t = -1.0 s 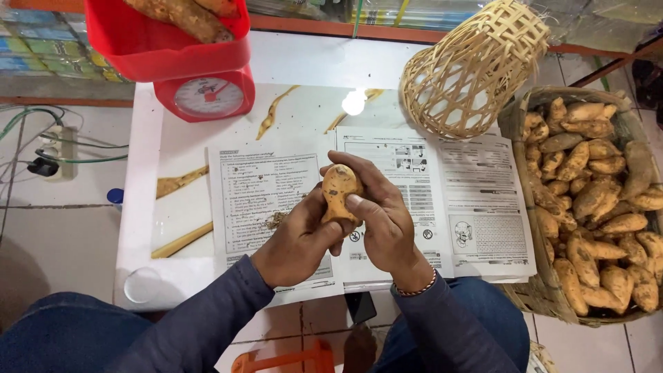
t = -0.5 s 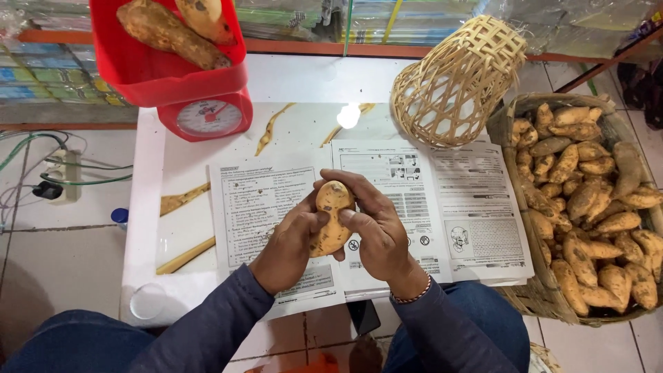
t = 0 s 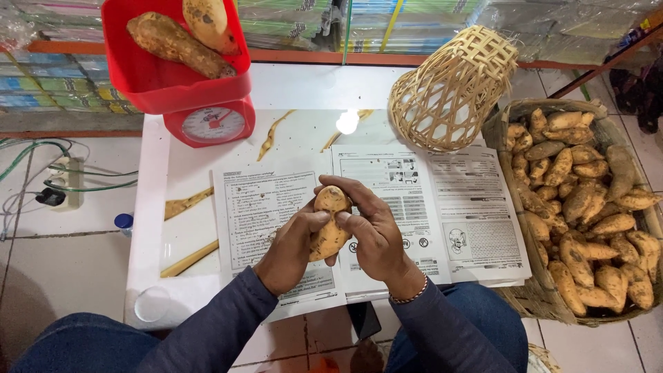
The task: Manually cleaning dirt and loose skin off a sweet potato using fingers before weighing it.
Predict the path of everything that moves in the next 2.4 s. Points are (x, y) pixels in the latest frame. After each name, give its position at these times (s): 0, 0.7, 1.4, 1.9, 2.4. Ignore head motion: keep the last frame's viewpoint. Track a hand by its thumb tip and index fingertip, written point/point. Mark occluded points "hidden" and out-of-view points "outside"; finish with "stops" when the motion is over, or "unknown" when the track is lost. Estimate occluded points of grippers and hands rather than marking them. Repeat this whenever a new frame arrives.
small pale orange sweet potato: (329, 221) (335, 227) (365, 210) stops
left hand: (323, 214)/(342, 212) (325, 238)/(343, 218) (365, 233)/(376, 210) stops
right hand: (344, 219)/(320, 185) (344, 220)/(320, 191) (381, 208)/(362, 165) (380, 214)/(360, 176) (378, 218)/(360, 173)

